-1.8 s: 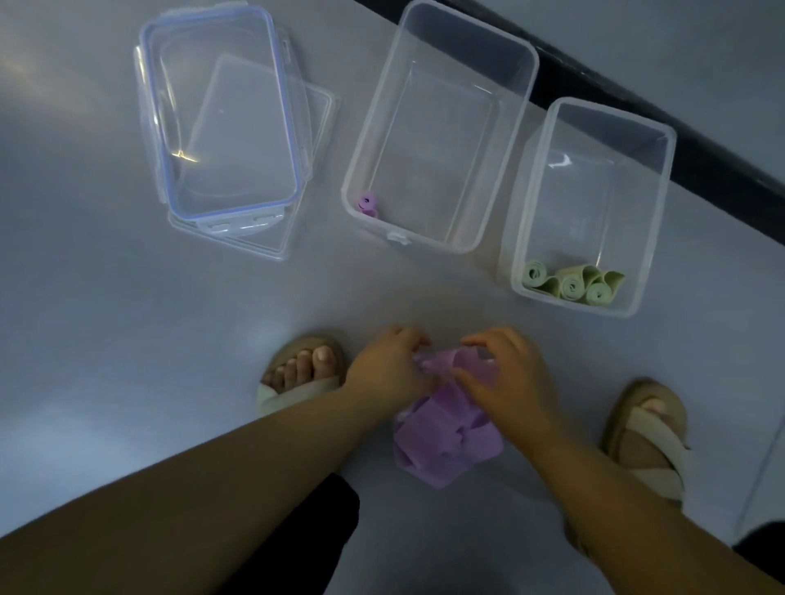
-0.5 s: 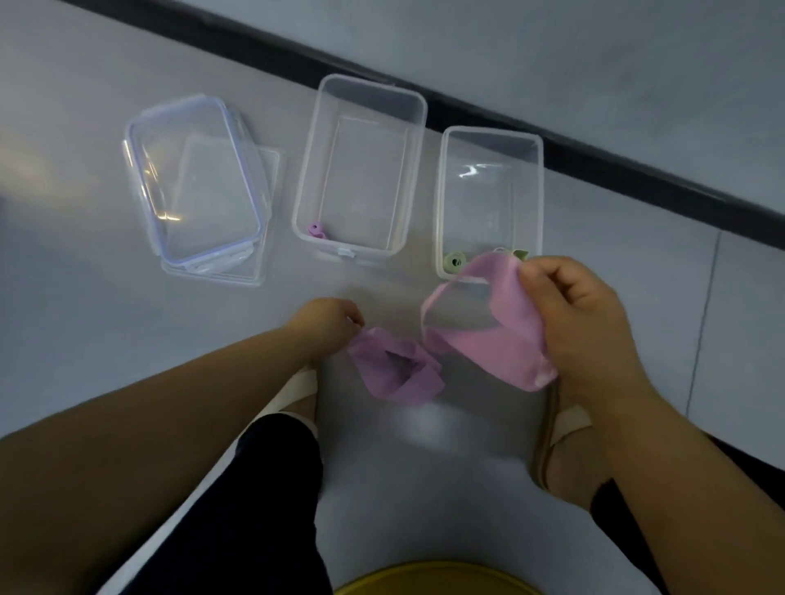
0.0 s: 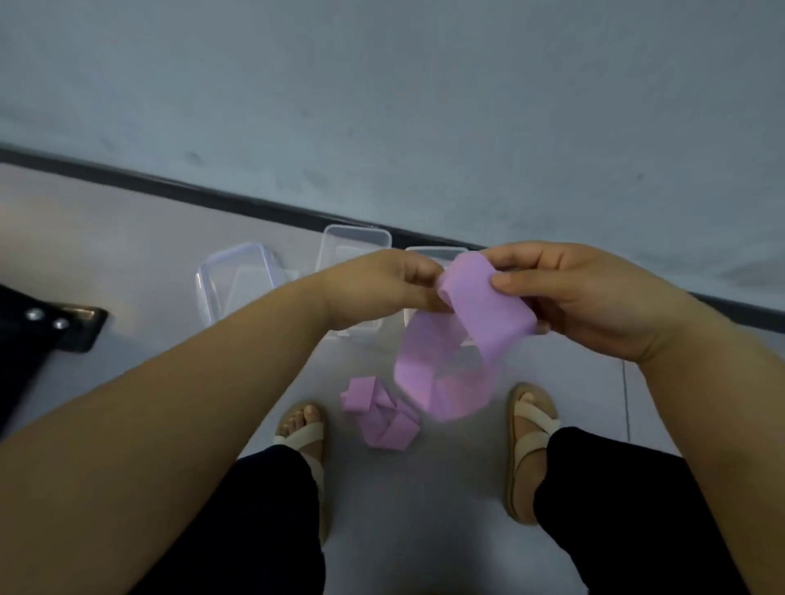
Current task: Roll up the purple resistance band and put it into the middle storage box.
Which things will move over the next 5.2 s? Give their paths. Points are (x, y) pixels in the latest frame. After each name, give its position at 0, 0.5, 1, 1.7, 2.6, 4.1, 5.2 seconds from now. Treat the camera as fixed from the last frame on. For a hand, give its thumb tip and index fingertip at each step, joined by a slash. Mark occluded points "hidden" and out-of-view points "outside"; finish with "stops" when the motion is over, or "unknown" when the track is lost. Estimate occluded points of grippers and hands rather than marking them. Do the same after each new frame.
purple resistance band: (466, 329) (477, 300) (485, 278) (496, 274) (450, 235) (470, 257) (483, 227)
left hand: (463, 316)/(462, 303) (387, 241)/(398, 246) (393, 206)/(405, 224) (413, 211)/(415, 229) (440, 216)/(460, 212) (476, 213)/(488, 234) (473, 189)/(475, 196)
right hand: (493, 287)/(461, 276) (568, 283)/(530, 279) (544, 231)/(532, 221) (502, 238)/(492, 233) (445, 253)/(429, 235) (471, 209)/(471, 218) (492, 209)/(485, 177)

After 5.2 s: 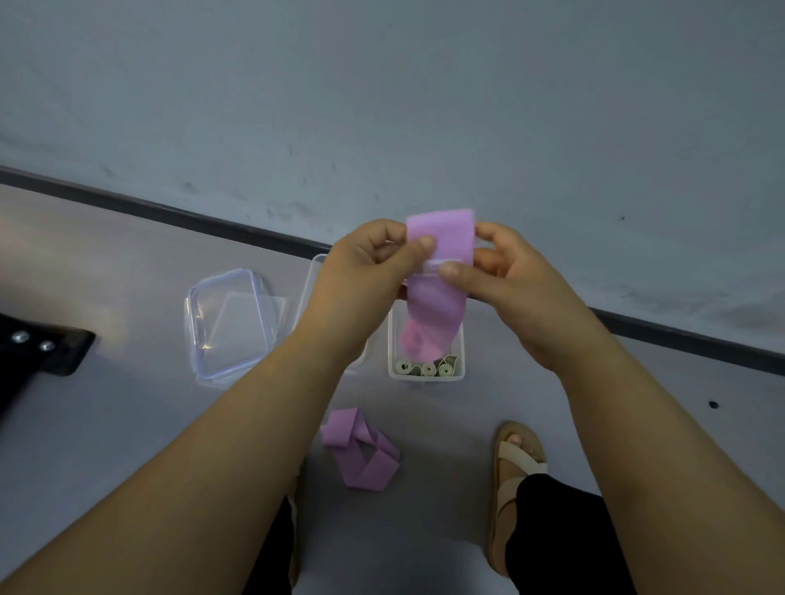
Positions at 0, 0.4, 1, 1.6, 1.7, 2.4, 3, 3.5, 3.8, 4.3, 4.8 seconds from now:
purple resistance band: (438, 280) (396, 274) (408, 266) (405, 260) (424, 258) (430, 296) (436, 308) (429, 298) (427, 304) (428, 301) (421, 313)
left hand: (428, 241)/(429, 248) (376, 198)/(386, 198) (330, 244)/(338, 240) (384, 236)/(378, 250) (411, 261)/(398, 273) (426, 269)/(416, 274) (435, 260)/(438, 261) (424, 256)/(433, 255) (420, 256)/(434, 247) (435, 267)/(437, 264) (430, 263)/(434, 256)
right hand: (441, 265)/(445, 226) (418, 323)/(419, 326) (487, 261)/(477, 264) (442, 298)/(446, 282) (441, 261)/(443, 239) (454, 245)/(451, 237) (440, 253)/(440, 239) (441, 260)/(437, 254) (450, 252)/(442, 246) (451, 264)/(436, 261) (431, 260)/(426, 250)

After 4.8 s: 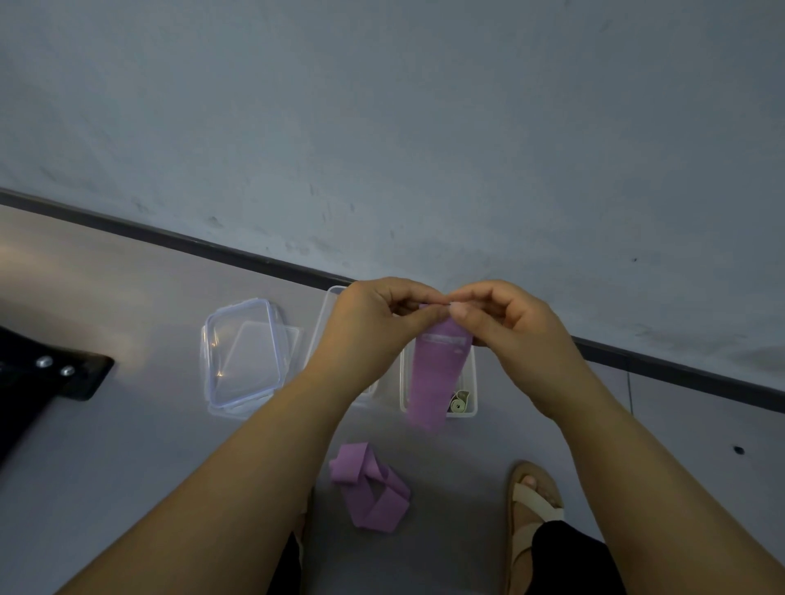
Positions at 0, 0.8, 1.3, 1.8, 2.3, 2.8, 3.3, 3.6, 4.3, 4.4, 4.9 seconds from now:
purple resistance band: (439, 357) (442, 354) (431, 349) (441, 345) (432, 348) (441, 344) (436, 348) (432, 344) (421, 358) (420, 376) (433, 399)
left hand: (448, 308)/(452, 301) (446, 311)/(450, 299) (440, 313)/(446, 304) (439, 310)/(444, 299) (441, 310)/(444, 300) (445, 317)/(446, 303) (444, 315)/(447, 303) (440, 313)/(446, 302) (443, 342)/(437, 310) (434, 355)/(446, 330) (446, 380)/(459, 358)
right hand: (450, 307)/(444, 296) (453, 306)/(454, 297) (448, 309)/(449, 295) (452, 305)/(452, 294) (448, 311)/(452, 297) (453, 305)/(450, 304) (451, 310)/(456, 299) (451, 308)/(449, 301) (441, 370)/(421, 302) (442, 387)/(411, 307) (448, 425)/(416, 358)

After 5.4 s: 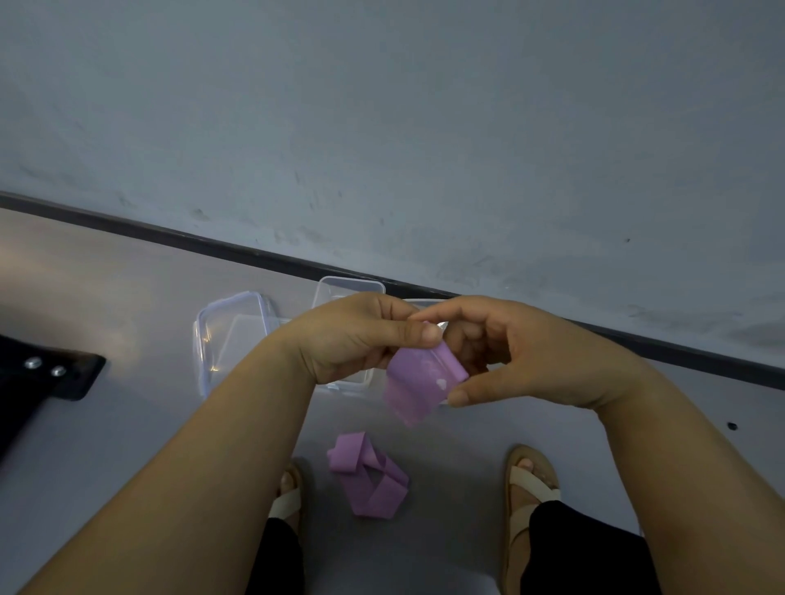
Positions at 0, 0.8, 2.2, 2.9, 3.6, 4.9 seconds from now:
purple resistance band: (424, 374) (418, 359) (450, 332) (443, 325) (438, 321) (435, 318)
left hand: (451, 340)/(456, 353) (442, 336)/(451, 339) (442, 290)/(447, 283) (439, 289)/(442, 270) (438, 294)/(444, 278) (433, 296)/(436, 284)
right hand: (443, 397)/(408, 326) (439, 385)/(413, 308) (453, 280)/(455, 280) (456, 277)/(458, 275) (454, 279)/(448, 282) (444, 296)/(447, 281)

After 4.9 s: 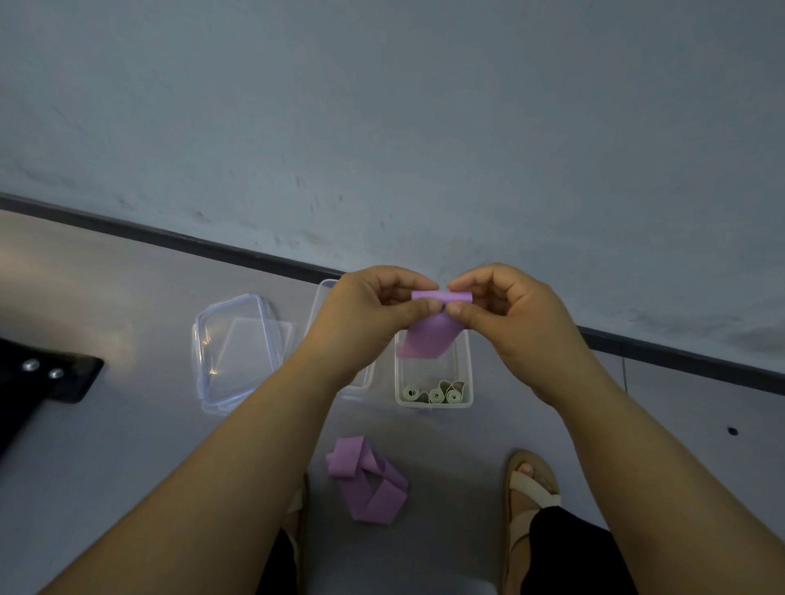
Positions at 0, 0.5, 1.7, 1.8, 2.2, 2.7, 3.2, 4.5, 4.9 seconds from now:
purple resistance band: (437, 323) (447, 335) (422, 352) (417, 367) (415, 375) (417, 359) (412, 356) (409, 369) (406, 350)
left hand: (435, 300)/(438, 288) (440, 296)/(444, 292) (438, 331)/(442, 323) (431, 337)/(444, 344) (439, 356)/(449, 363) (436, 347)/(448, 349) (437, 348)/(459, 341) (448, 346)/(443, 368) (440, 318)/(439, 338)
right hand: (446, 300)/(449, 285) (450, 294)/(451, 285) (430, 371)/(418, 288) (426, 390)/(403, 298) (429, 401)/(401, 325) (443, 384)/(421, 304) (429, 376)/(421, 303) (415, 392)/(412, 324) (430, 372)/(414, 297)

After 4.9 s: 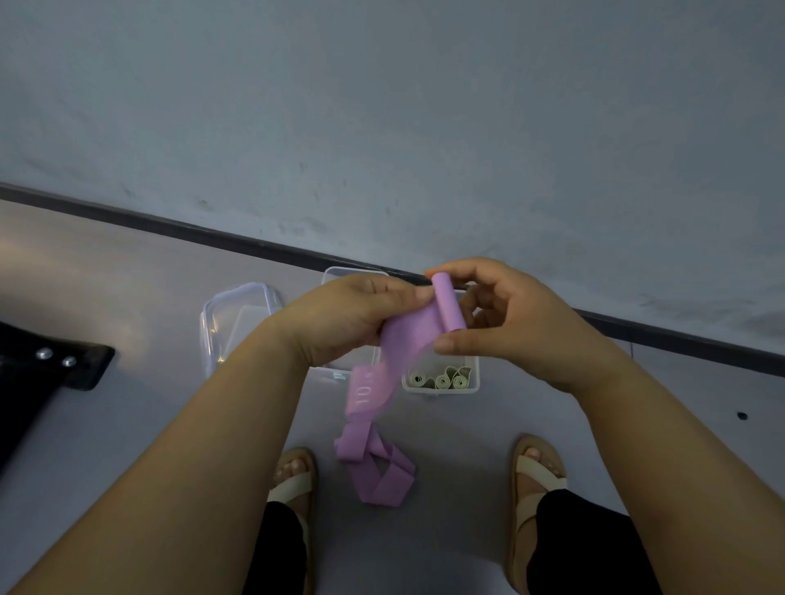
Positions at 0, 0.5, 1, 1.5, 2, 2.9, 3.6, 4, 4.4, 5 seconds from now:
purple resistance band: (413, 331) (404, 344) (407, 353) (409, 355) (410, 352) (417, 339) (439, 316) (442, 318) (446, 308) (451, 311)
left hand: (447, 299)/(446, 321) (440, 361)/(450, 337) (453, 317)/(441, 345) (464, 324)/(451, 347) (459, 323)/(450, 345) (455, 316)/(454, 314) (441, 290)/(446, 278) (441, 301)/(447, 279) (441, 287)/(448, 274) (444, 277)/(448, 276)
right hand: (438, 352)/(421, 278) (424, 374)/(407, 298) (419, 377)/(413, 305) (423, 376)/(418, 302) (428, 375)/(419, 301) (438, 352)/(428, 285) (446, 290)/(449, 275) (446, 280)/(444, 283) (452, 285)/(451, 271) (461, 269)/(458, 266)

